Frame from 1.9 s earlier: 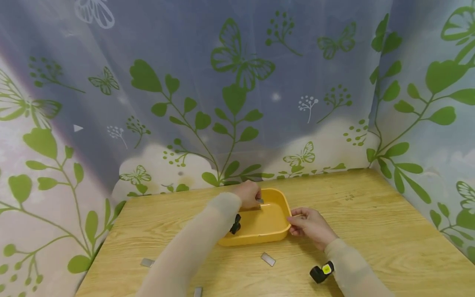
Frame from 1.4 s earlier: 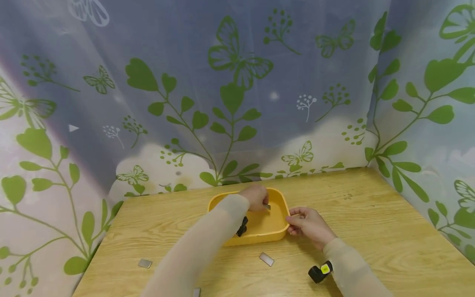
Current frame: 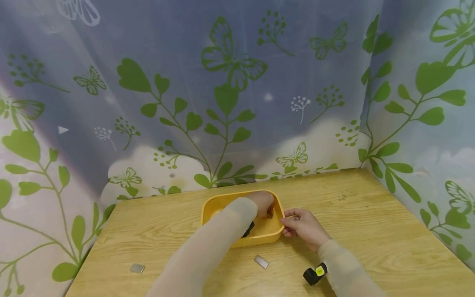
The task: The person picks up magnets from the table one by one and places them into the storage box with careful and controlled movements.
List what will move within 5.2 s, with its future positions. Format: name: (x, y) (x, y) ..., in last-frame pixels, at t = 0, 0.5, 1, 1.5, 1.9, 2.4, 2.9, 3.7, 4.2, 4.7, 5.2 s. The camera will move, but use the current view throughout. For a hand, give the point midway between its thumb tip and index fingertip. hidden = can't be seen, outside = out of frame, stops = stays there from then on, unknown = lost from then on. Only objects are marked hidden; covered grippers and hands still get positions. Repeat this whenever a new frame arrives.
left hand: (267, 211) (269, 211) (269, 210) (269, 210) (271, 207) (262, 195) (238, 193) (182, 203) (168, 213) (153, 228) (147, 255)

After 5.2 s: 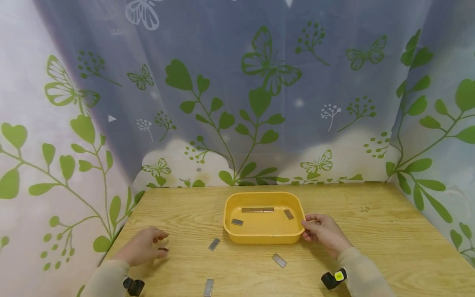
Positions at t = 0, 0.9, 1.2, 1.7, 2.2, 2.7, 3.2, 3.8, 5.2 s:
small silver rectangular magnet: (163, 251) (163, 250) (166, 250) (176, 247) (190, 240) (194, 234) (194, 232) stops
left hand: (173, 240) (169, 246) (170, 246) (178, 244) (192, 238) (196, 231) stops

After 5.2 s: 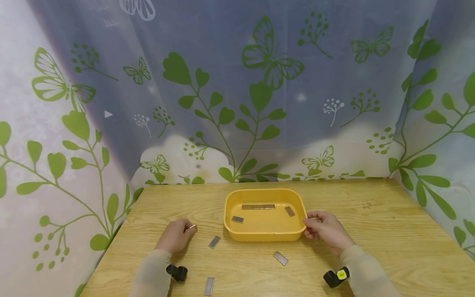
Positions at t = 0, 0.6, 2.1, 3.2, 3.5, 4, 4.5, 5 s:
small silver rectangular magnet: (192, 227) (189, 227) (192, 225) (205, 214) (210, 214) (223, 208) (239, 200) (252, 192)
left hand: (197, 226) (198, 224) (198, 223) (211, 212) (216, 211) (229, 206) (244, 201) (256, 193)

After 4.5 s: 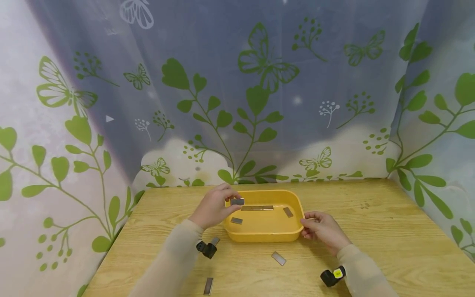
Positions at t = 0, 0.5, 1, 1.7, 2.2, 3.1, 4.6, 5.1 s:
small silver rectangular magnet: (237, 201) (250, 194) (256, 191) (267, 201) (270, 207) (275, 217) (276, 221) (274, 223)
left hand: (242, 202) (254, 194) (260, 191) (267, 202) (270, 207) (274, 216) stops

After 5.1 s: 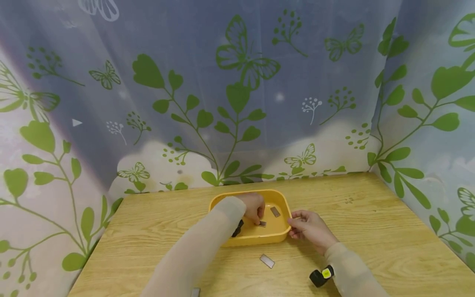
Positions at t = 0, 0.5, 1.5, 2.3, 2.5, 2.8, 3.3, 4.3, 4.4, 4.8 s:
left hand: (258, 217) (255, 210) (235, 194) (204, 202) (200, 207) (195, 214) (194, 227) (202, 244) stops

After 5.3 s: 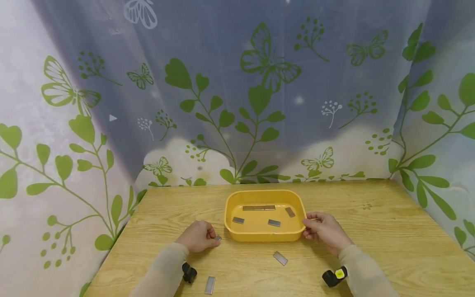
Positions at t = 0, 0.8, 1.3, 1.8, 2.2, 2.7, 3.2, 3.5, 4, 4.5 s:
small silver rectangular magnet: (217, 238) (216, 238) (216, 238) (213, 232) (211, 232) (209, 230) (209, 233) stops

